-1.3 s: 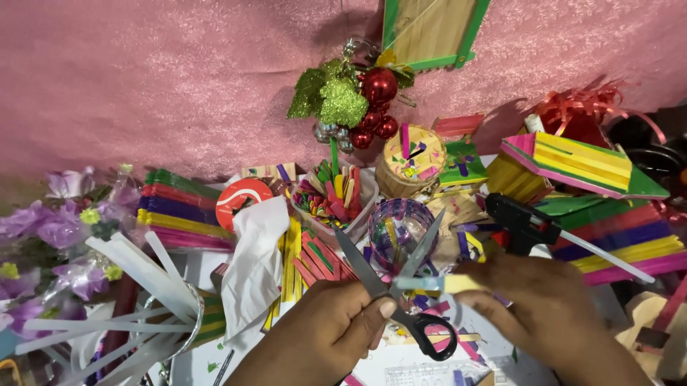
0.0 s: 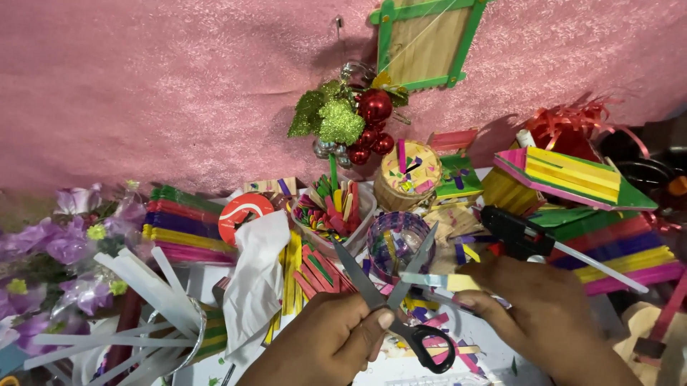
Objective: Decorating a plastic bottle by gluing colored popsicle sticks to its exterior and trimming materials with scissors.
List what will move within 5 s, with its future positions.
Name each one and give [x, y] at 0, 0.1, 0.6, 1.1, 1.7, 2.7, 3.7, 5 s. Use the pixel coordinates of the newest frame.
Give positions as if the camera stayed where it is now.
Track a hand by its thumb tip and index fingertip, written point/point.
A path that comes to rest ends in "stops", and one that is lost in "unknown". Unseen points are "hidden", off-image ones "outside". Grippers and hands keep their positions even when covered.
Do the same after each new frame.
black-handled scissors: [386, 308] [387, 308] [387, 311] [384, 308] [385, 307] [384, 307] [386, 309] [392, 292]
small yellow utility knife: [450, 282] [467, 263] [456, 279] [460, 274] [451, 284] [453, 283] [488, 276] [447, 298]
left hand: [391, 318]/[384, 336] [392, 318]/[379, 341] [392, 322]/[381, 339] [390, 317]/[374, 340] [389, 317]/[377, 338] [387, 318]/[375, 339] [386, 317]/[378, 348] [403, 303]/[369, 235]
right hand: [462, 301]/[466, 268] [483, 286]/[478, 259] [472, 298]/[470, 272] [474, 292]/[474, 270] [460, 303]/[462, 281] [462, 304]/[470, 277] [490, 304]/[463, 285] [465, 306]/[444, 279]

